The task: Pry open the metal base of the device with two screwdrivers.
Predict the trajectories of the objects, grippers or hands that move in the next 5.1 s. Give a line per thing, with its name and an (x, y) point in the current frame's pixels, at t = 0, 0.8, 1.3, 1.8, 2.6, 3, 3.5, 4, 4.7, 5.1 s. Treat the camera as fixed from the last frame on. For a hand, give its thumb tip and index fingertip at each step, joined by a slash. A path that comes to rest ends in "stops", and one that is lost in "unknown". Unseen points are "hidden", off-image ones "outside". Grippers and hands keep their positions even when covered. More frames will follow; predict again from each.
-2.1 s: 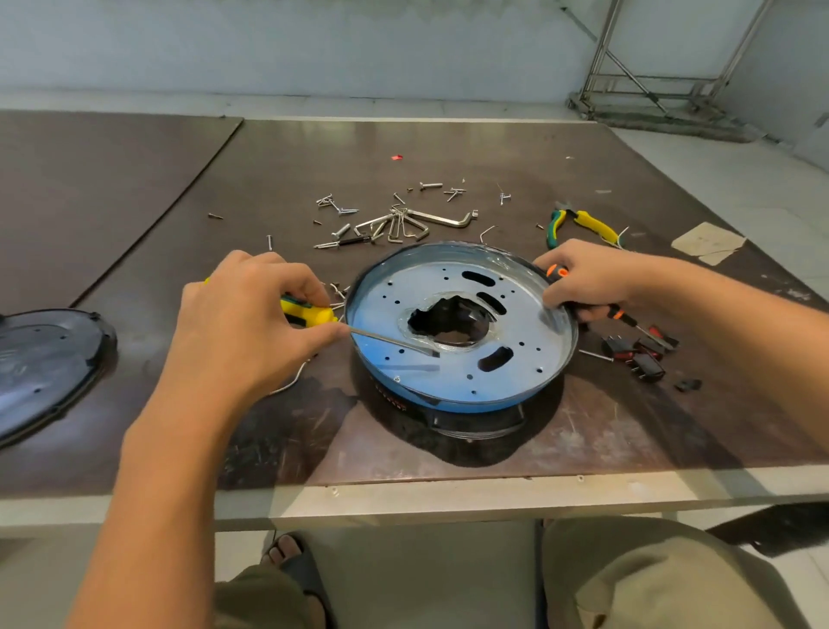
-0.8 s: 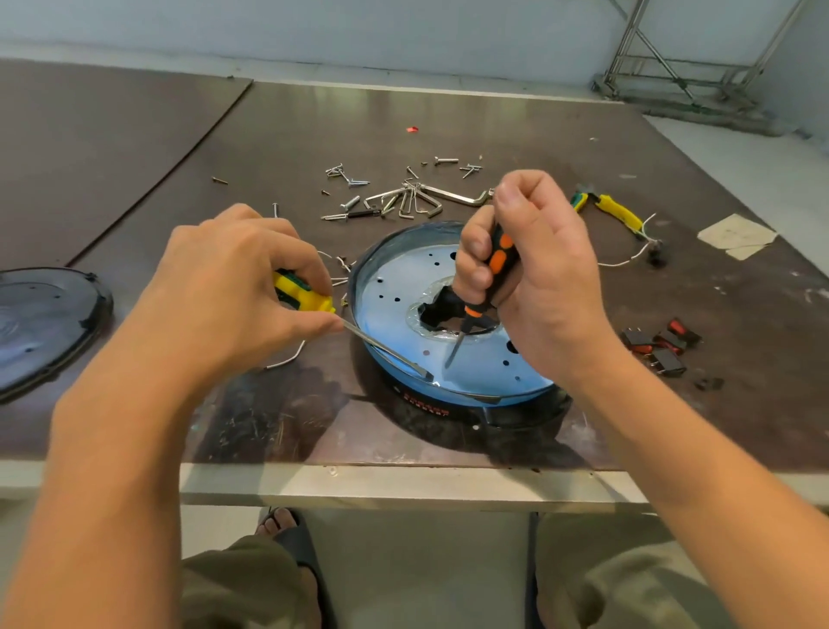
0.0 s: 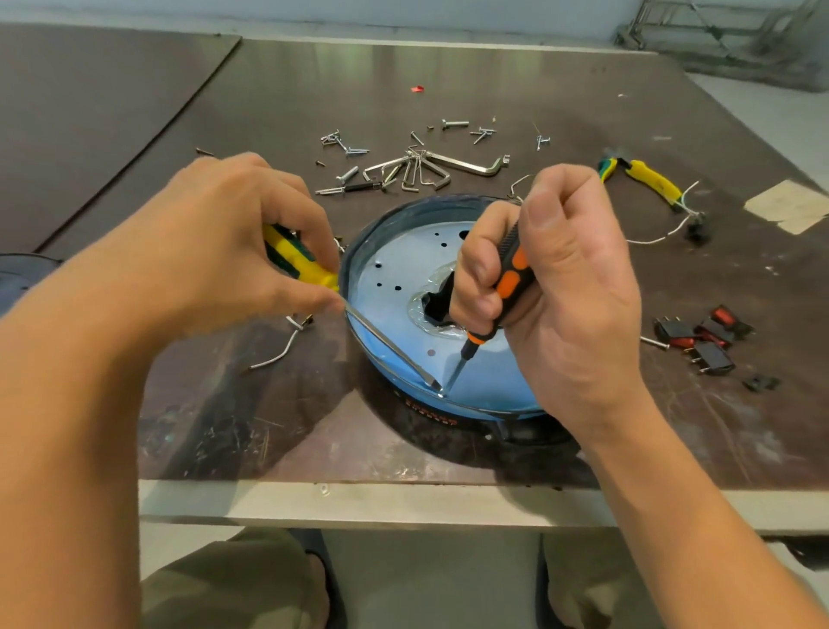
black and orange screwdriver: (499, 296) (491, 299) (464, 291) (463, 291) (466, 292) (458, 289) (462, 286) stops
right hand: (517, 196)/(525, 218) (510, 212)/(520, 219) (482, 229)/(459, 201) (459, 243)/(460, 189) (453, 241)/(462, 184) (470, 229)/(458, 178) (481, 213)/(459, 189) (470, 228)/(471, 189) (489, 215)/(471, 175) (489, 206)/(460, 178)

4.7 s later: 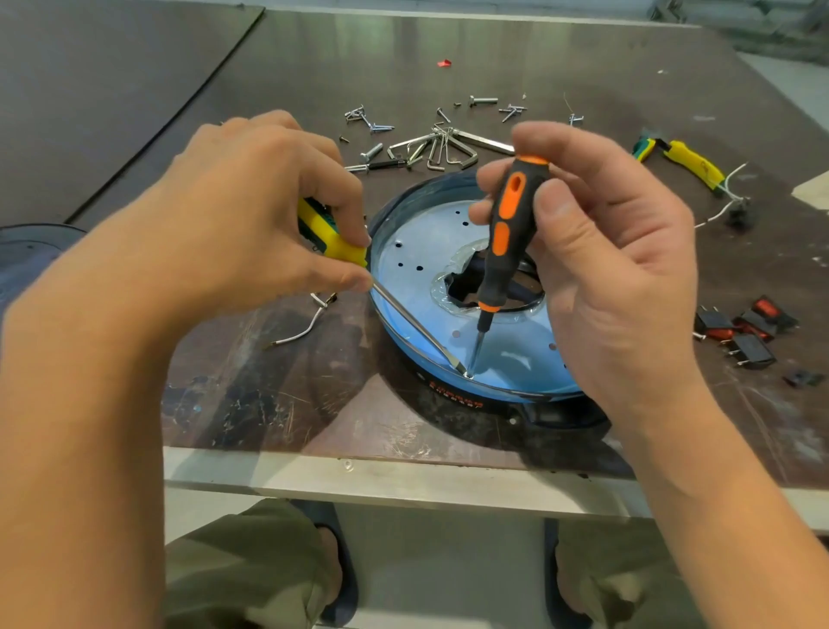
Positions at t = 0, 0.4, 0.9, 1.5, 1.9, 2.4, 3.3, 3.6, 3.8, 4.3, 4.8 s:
yellow and green screwdriver: (347, 252) (347, 253) (347, 256) (344, 260) (341, 263) (341, 266) stops
black and orange screwdriver: (503, 259) (502, 258) (510, 265) (505, 264) (508, 262) (501, 256) (506, 263) (520, 261) (517, 258) (504, 253) (510, 262)
left hand: (382, 286)/(366, 256) (382, 289)/(366, 255) (388, 291)/(366, 258) (381, 294)/(358, 267) (377, 297)/(354, 268) (375, 300)/(351, 271) (370, 303)/(353, 265) (371, 304)/(348, 269) stops
right hand: (532, 189)/(516, 146) (533, 179)/(504, 148) (515, 190)/(517, 155) (512, 185)/(512, 147) (513, 192)/(518, 143) (525, 187)/(506, 147) (493, 204)/(503, 153) (548, 184)/(517, 152) (511, 199)/(515, 138) (535, 187)/(510, 145) (515, 180)/(520, 146)

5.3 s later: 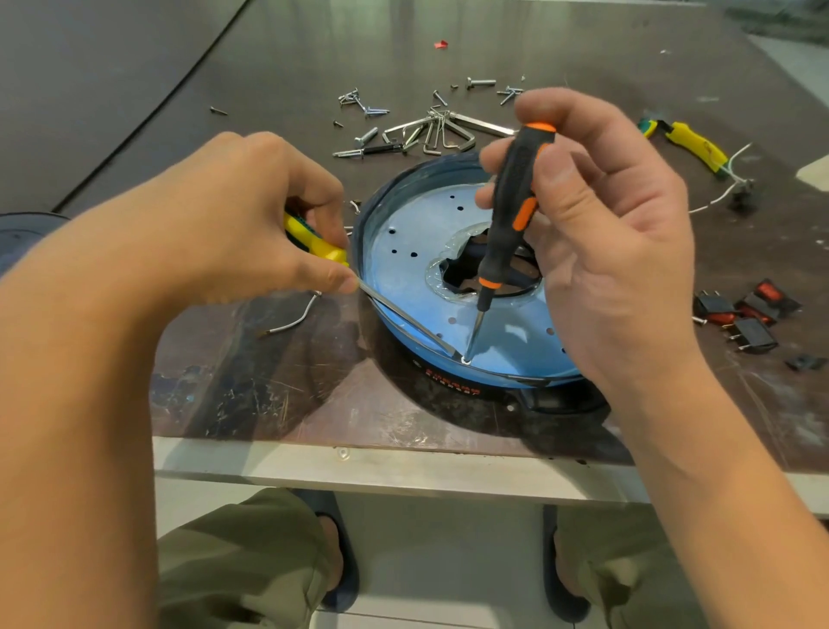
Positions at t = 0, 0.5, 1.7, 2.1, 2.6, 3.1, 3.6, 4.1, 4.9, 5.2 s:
right hand: (531, 157)/(516, 121) (528, 147)/(511, 118) (500, 165)/(505, 113) (512, 163)/(506, 118) (533, 166)/(507, 116) (516, 158)/(496, 111) (508, 160)/(511, 120) (526, 162)/(519, 113) (551, 157)/(519, 119) (535, 156)/(519, 112)

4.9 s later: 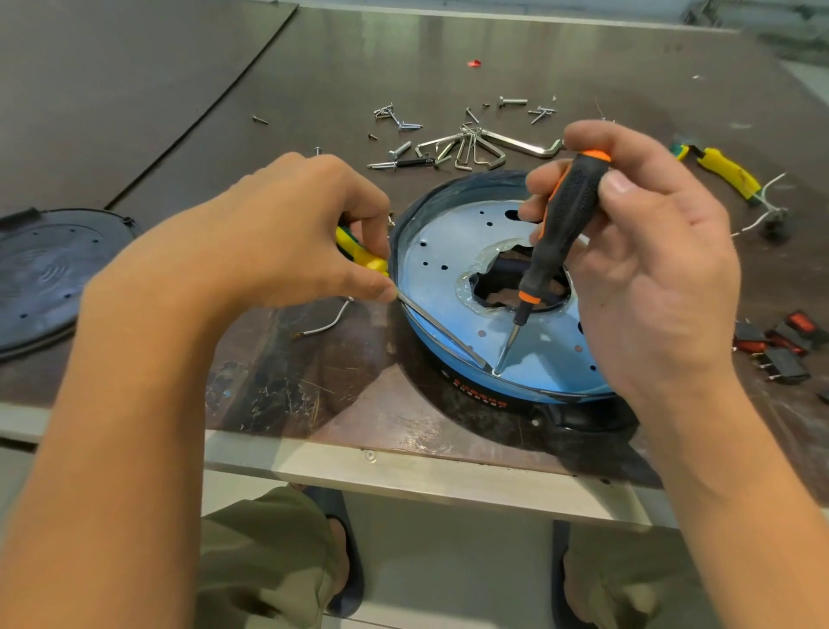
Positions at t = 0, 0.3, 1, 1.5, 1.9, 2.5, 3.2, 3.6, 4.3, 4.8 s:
black and orange screwdriver: (551, 253) (545, 253) (545, 249) (535, 251) (545, 253) (533, 249) (557, 315) (526, 321) (565, 336) (571, 331)
left hand: (406, 292)/(379, 262) (407, 291)/(378, 261) (407, 292)/(379, 262) (408, 292)/(380, 262) (408, 293)/(380, 262) (403, 290)/(380, 263) (400, 288)/(373, 261) (401, 287)/(374, 260) (402, 290)/(365, 269) (396, 294)/(360, 271)
right hand: (594, 182)/(566, 146) (579, 182)/(567, 140) (584, 181)/(562, 142) (540, 192)/(549, 140) (545, 189)/(558, 144) (546, 192)/(541, 140) (504, 354)/(507, 348) (491, 347)/(526, 351) (496, 351)/(499, 348) (496, 338)/(520, 343)

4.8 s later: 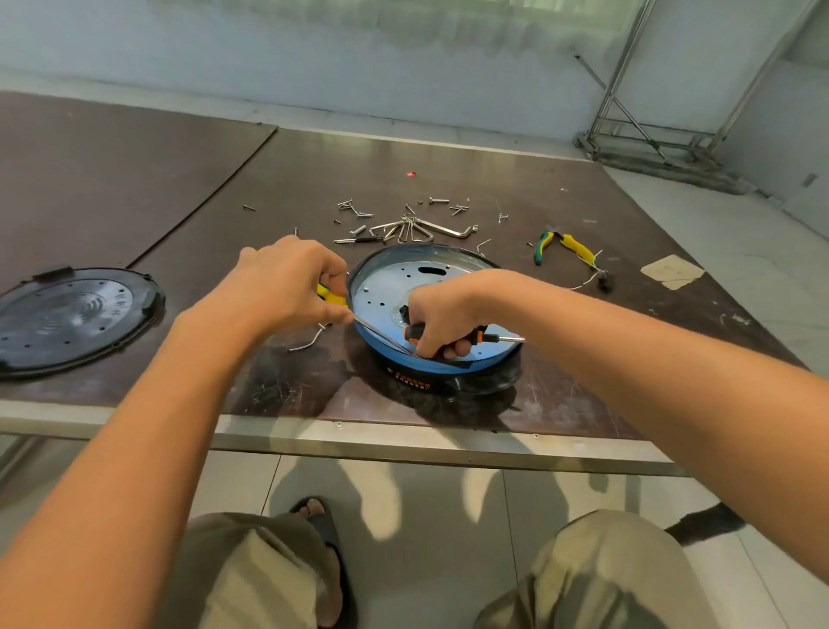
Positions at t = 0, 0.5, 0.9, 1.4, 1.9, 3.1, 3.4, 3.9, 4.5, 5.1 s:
yellow and green screwdriver: (335, 300) (337, 297) (343, 291) (277, 297) (289, 325) (267, 344) stops
black and orange screwdriver: (464, 336) (467, 337) (466, 301) (576, 330) (565, 330) (551, 337) stops
round blue metal base plate: (434, 309) (434, 309) (434, 309) (434, 309) (434, 309) (434, 310) (395, 268) (234, 266) (245, 294) (245, 295)
black plastic ring housing: (437, 381) (437, 381) (437, 381) (437, 381) (437, 381) (437, 381) (437, 381) (437, 381) (441, 302) (475, 255)
left hand: (356, 313)/(334, 298) (355, 313)/(331, 300) (362, 307)/(336, 297) (282, 291)/(270, 292) (265, 333)/(258, 326) (346, 315)/(337, 278) (292, 277)/(307, 252) (145, 307)/(134, 290) (180, 321)/(139, 316) (400, 355)/(406, 330)
right hand: (421, 344)/(435, 345) (420, 349)/(432, 349) (429, 320)/(437, 319) (538, 329)/(554, 330) (535, 311)/(542, 295) (514, 312)/(509, 305) (485, 257)/(481, 273) (384, 372)/(384, 335) (414, 347)/(423, 345) (479, 276)/(471, 273)

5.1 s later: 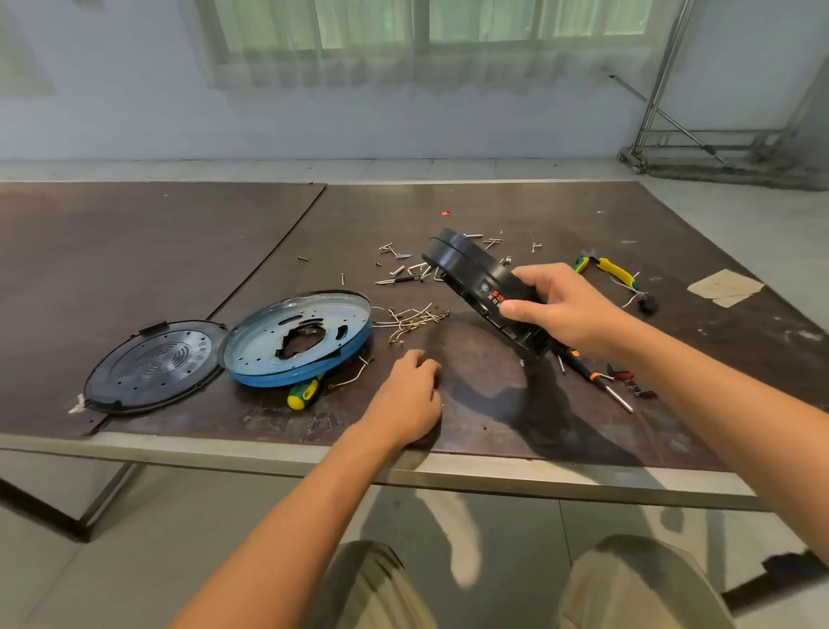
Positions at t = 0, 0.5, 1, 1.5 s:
black plastic ring housing: (492, 293) (543, 275) (588, 269) (590, 274)
left hand: (435, 386)/(441, 362) (431, 359)/(441, 349) (542, 354)/(550, 355) (477, 331)/(490, 323)
right hand: (501, 310)/(493, 309) (541, 296)/(538, 298) (578, 294)/(569, 291) (566, 310)/(567, 311)

